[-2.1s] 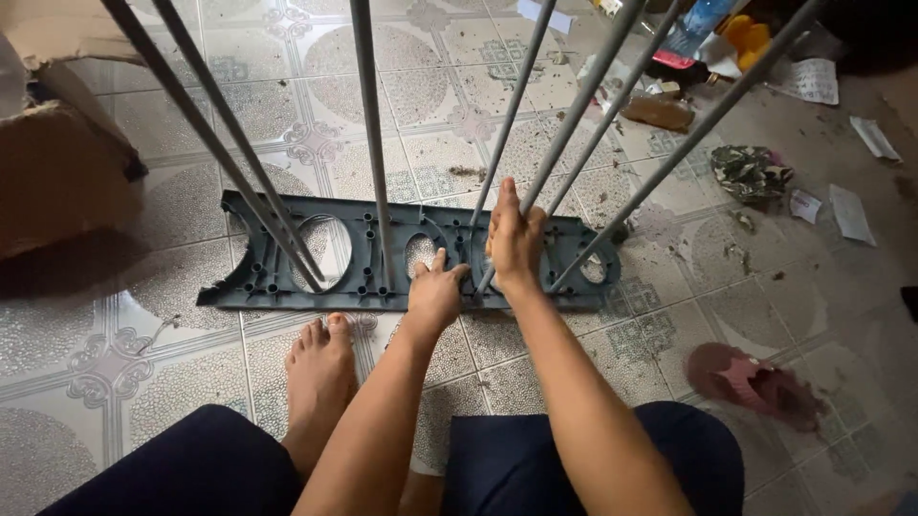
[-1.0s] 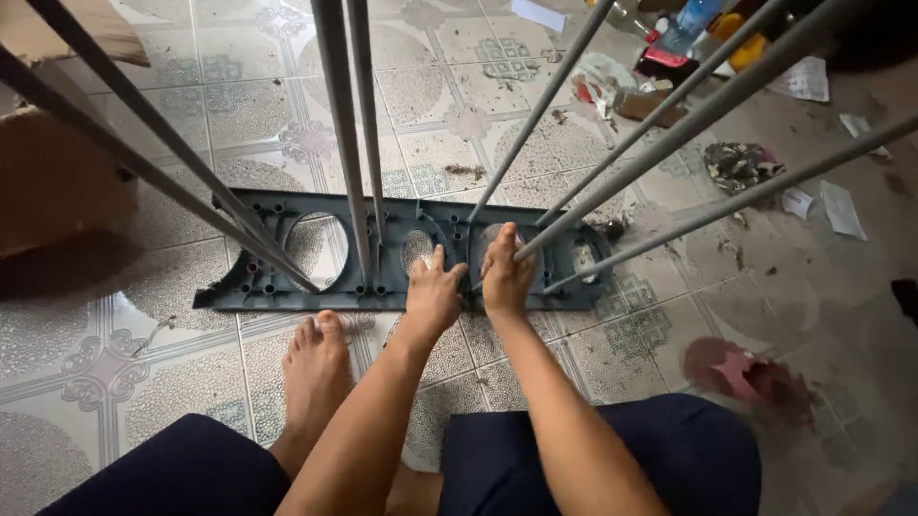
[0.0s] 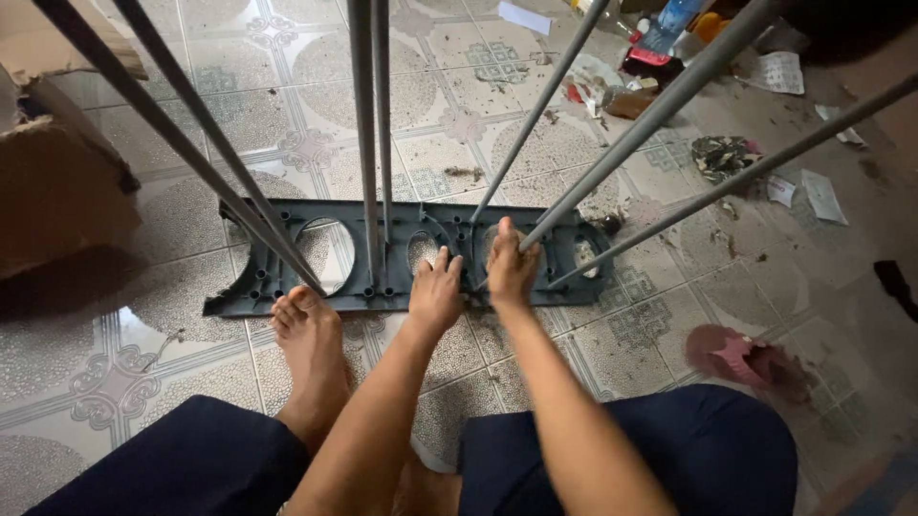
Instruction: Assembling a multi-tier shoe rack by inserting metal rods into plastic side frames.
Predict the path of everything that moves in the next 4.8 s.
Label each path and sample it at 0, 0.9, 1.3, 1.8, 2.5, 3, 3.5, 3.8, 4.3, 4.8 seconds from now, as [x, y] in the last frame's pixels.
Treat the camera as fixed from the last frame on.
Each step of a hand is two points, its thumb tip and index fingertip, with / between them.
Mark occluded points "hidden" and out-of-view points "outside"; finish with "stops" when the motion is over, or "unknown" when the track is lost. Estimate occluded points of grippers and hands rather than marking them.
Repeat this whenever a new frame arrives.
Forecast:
dark plastic side frame: [407, 257] [412, 252] [409, 257] [409, 256] [417, 254] [415, 251] [461, 245] stops
gray metal rod: [617, 151] [646, 152] [604, 145] [614, 143] [636, 151] [624, 165] [700, 130] [690, 127] [704, 160] [704, 160]
gray metal rod: [383, 123] [383, 123] [383, 123] [383, 123] [383, 123] [383, 123] [383, 123] [383, 123] [487, 58] [508, 67]
left hand: [458, 298]/[457, 257] [441, 287]/[455, 250] [477, 300]/[479, 272] [479, 292]/[480, 272] [464, 294]/[472, 278] [465, 293]/[475, 274] [438, 269]/[423, 268] [414, 260]/[398, 238] [423, 265]/[420, 250] [437, 269]/[414, 218]
right hand: [509, 220]/[505, 256] [507, 226]/[511, 260] [496, 222]/[502, 256] [495, 229]/[497, 262] [526, 211]/[534, 249] [525, 208]/[530, 248] [593, 177]/[588, 211] [593, 196]/[608, 187] [431, 173]/[449, 157] [439, 135]/[448, 173]

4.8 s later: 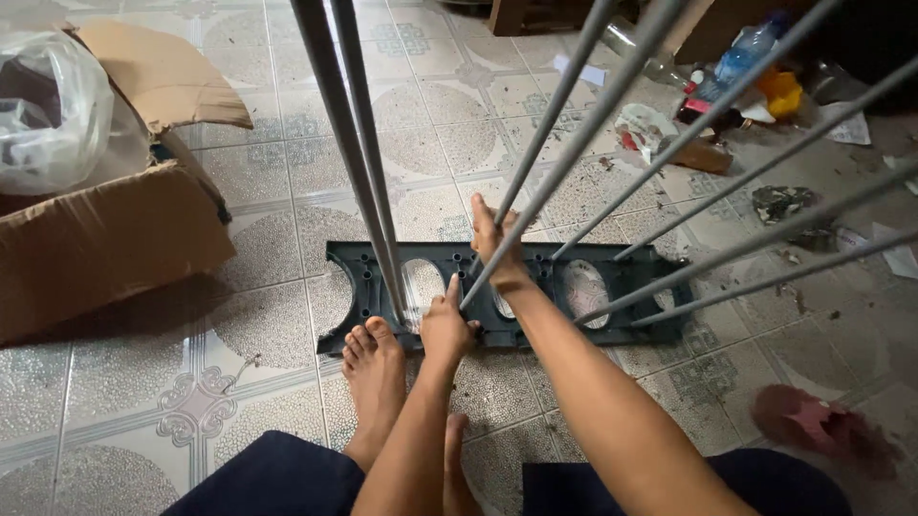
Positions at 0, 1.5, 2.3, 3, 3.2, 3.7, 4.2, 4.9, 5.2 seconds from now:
dark plastic side frame: [499, 295] [502, 305] [512, 303] [519, 301] stops
gray metal rod: [542, 132] [532, 144] [517, 147] [523, 146] [521, 150] [530, 151] [522, 148] [517, 159] [509, 157]
left hand: [476, 323]/[451, 274] [475, 330]/[456, 288] [483, 335]/[455, 287] [483, 335]/[456, 285] [478, 334]/[471, 287] [472, 278]/[475, 252] [499, 247]/[492, 252] [513, 203]/[501, 222] [519, 224]/[497, 235]
right hand: [475, 195]/[485, 229] [469, 193]/[479, 229] [471, 192]/[476, 227] [470, 209]/[484, 241] [487, 198]/[482, 236] [476, 216]/[499, 245] [496, 187]/[483, 205] [540, 68]/[526, 131] [521, 88]/[521, 136]

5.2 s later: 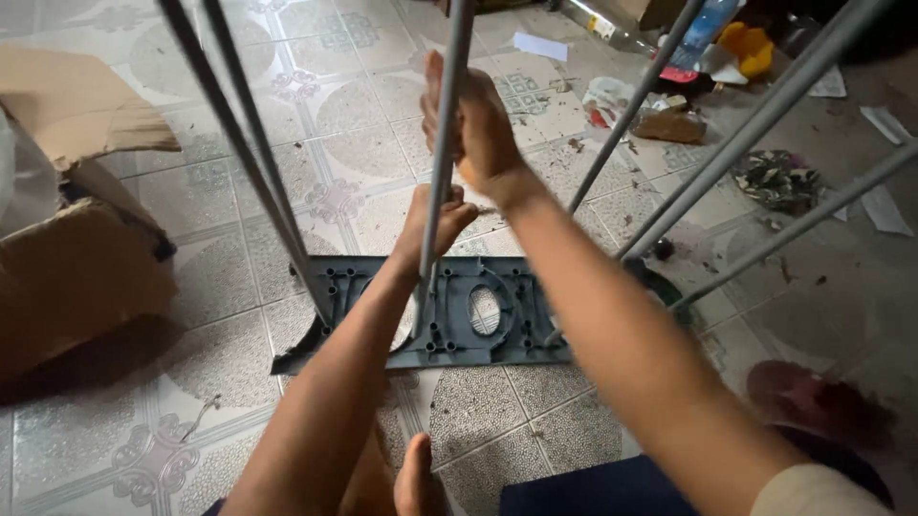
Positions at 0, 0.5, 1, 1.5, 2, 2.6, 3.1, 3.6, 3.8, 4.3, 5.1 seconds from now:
gray metal rod: [446, 143] [449, 138] [442, 144] [437, 133] [441, 131] [436, 129] [451, 130] [454, 145] [455, 149] [456, 153] [477, 117]
gray metal rod: [439, 172] [439, 172] [439, 172] [439, 172] [439, 172] [439, 172] [450, 157] [461, 168] [464, 171] [468, 172] hidden
left hand: [476, 212]/[453, 226] [483, 178]/[461, 196] [461, 185]/[454, 196] [466, 175]/[457, 194] [453, 177]/[444, 205] [427, 229]/[425, 234] [440, 265]/[428, 294] [444, 265]/[433, 298] [446, 269]/[434, 301] [447, 269]/[436, 299] [464, 283]/[446, 303]
right hand: [441, 63]/[454, 119] [427, 99]/[466, 132] [410, 69]/[421, 130] [400, 85]/[436, 134] [402, 69]/[430, 132] [411, 124]/[425, 172] [420, 140]/[436, 182] [420, 139]/[439, 183] [419, 137]/[440, 182] [414, 139]/[432, 187] [455, 87]/[472, 146]

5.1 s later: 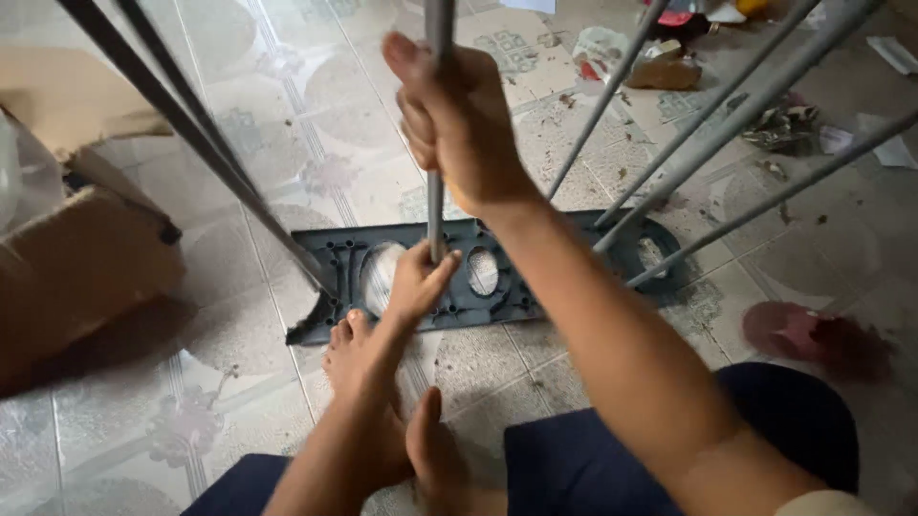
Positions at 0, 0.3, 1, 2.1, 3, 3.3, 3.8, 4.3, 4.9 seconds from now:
gray metal rod: [436, 155] [420, 169] [409, 170] [437, 111] [437, 108] [399, 104] [472, 77] [517, 148] [517, 148]
gray metal rod: [219, 140] [219, 140] [219, 140] [219, 140] [219, 140] [219, 140] [299, 62] [325, 77] [310, 105]
left hand: [459, 253]/[443, 274] [457, 192]/[441, 229] [485, 185]/[449, 199] [454, 163]/[443, 175] [475, 139]/[463, 150] [444, 172]/[423, 153] [338, 185]/[342, 171] [343, 188]/[366, 189] [359, 186]/[372, 185]
right hand: [401, 55]/[433, 116] [404, 73]/[436, 119] [395, 77]/[435, 121] [400, 7]/[416, 93] outside/[425, 28] outside/[441, 75] [460, 100]/[484, 158] [488, 118]/[524, 100] [301, 84]/[268, 27]

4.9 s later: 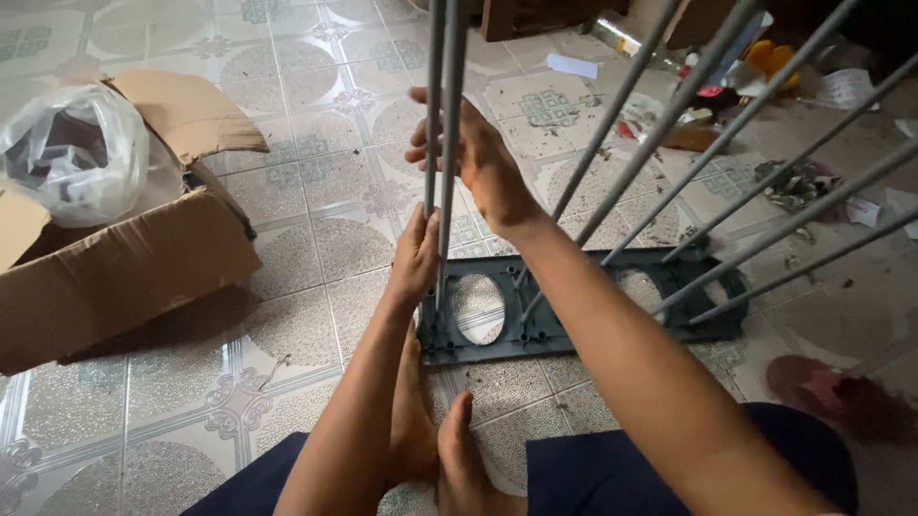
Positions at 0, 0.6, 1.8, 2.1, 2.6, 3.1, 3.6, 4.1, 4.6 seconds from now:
gray metal rod: [432, 149] [438, 155] [442, 175] [434, 179] [432, 177] [438, 180] [427, 165] [426, 166] [428, 159]
gray metal rod: [448, 165] [448, 165] [448, 165] [448, 165] [448, 165] [448, 165] [448, 165] [448, 165] [433, 176]
left hand: [436, 216]/[444, 217] [446, 218]/[455, 223] [459, 218]/[452, 230] [460, 236]/[430, 249] [472, 216]/[438, 233] [469, 229]/[451, 243] [439, 204]/[441, 218] [442, 198]/[454, 204] [449, 264]/[449, 271]
right hand: [442, 134]/[417, 96] [441, 106]/[409, 131] [421, 57]/[434, 128] [449, 60]/[426, 122] [396, 36]/[413, 96] [436, 35]/[439, 92] [438, 49]/[415, 98] [444, 39]/[418, 96] [433, 96]/[413, 130]

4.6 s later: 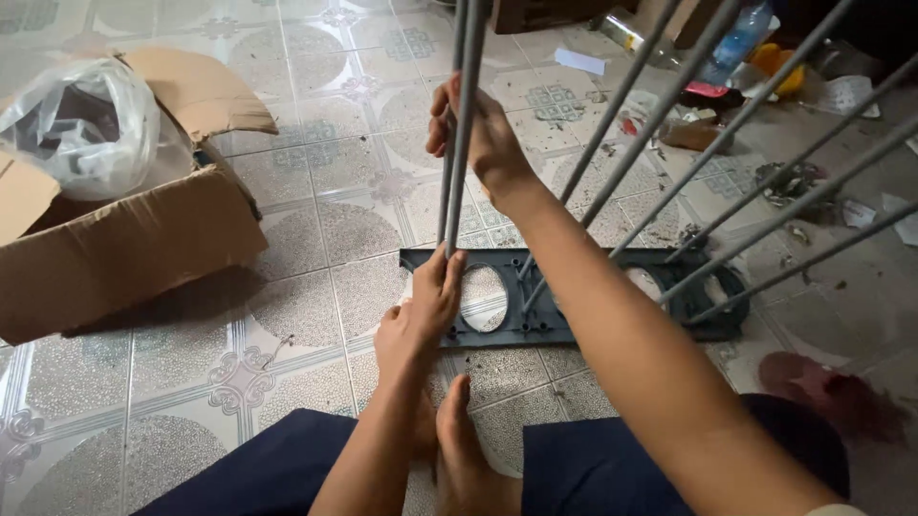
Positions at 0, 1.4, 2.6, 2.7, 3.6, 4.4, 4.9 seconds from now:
dark plastic side frame: [559, 295] [566, 294] [563, 297] [564, 296] [612, 309] stops
gray metal rod: [450, 143] hidden [416, 148] stops
gray metal rod: [460, 161] [446, 166] [425, 166] [425, 165] [489, 158] [502, 169] [506, 180]
left hand: [461, 252]/[459, 259] [445, 255]/[441, 287] [436, 251]/[436, 282] [436, 252]/[436, 284] [468, 256]/[454, 272] [486, 217]/[460, 238] [506, 195]/[478, 229]
right hand: [461, 78]/[436, 113] [442, 325]/[450, 297] [435, 334]/[440, 312] [434, 333]/[438, 314] [465, 5]/[444, 63] outside/[487, 66] [504, 11]/[491, 70]

